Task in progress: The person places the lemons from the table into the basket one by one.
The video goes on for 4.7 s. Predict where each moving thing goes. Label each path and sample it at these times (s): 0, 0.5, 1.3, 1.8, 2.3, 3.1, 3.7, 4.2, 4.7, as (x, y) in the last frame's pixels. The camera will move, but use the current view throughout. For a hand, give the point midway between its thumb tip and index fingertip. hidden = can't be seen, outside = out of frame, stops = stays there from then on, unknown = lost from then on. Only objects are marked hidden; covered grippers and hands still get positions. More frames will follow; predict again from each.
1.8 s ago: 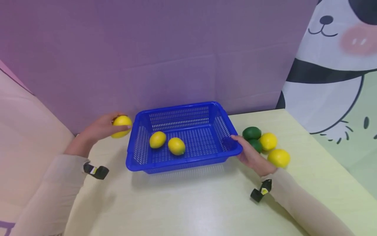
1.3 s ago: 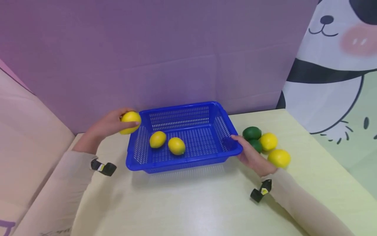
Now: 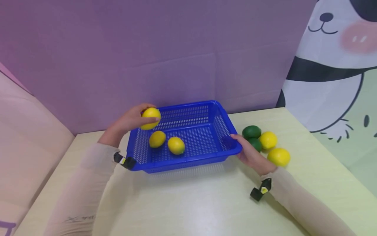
yellow lemon: (150, 119) (156, 118) (164, 117) (168, 118) (170, 118) (172, 118) (175, 123) (175, 127) (175, 130)
left hand: (158, 113) (163, 114) (172, 114) (176, 114) (178, 115) (180, 116) (183, 121) (183, 125) (183, 128)

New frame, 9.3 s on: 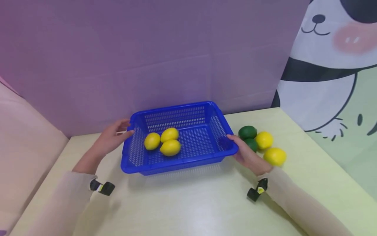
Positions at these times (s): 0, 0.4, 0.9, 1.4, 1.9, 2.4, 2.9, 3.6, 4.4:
left hand: (133, 124) (128, 127) (131, 134) (136, 138) stops
right hand: (227, 135) (227, 134) (227, 134) (227, 135) (227, 135) (227, 135) (230, 134) (240, 120) (264, 123)

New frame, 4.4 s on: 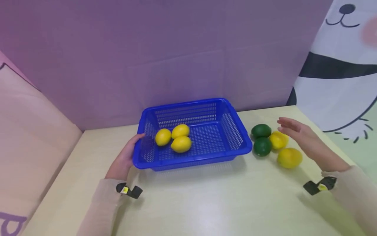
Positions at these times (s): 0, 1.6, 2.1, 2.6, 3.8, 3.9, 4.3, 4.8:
yellow lemon: (290, 158) (289, 158) (291, 157) (293, 156) (287, 139) (286, 139) (277, 135) (259, 129)
right hand: (279, 122) (288, 154) unknown

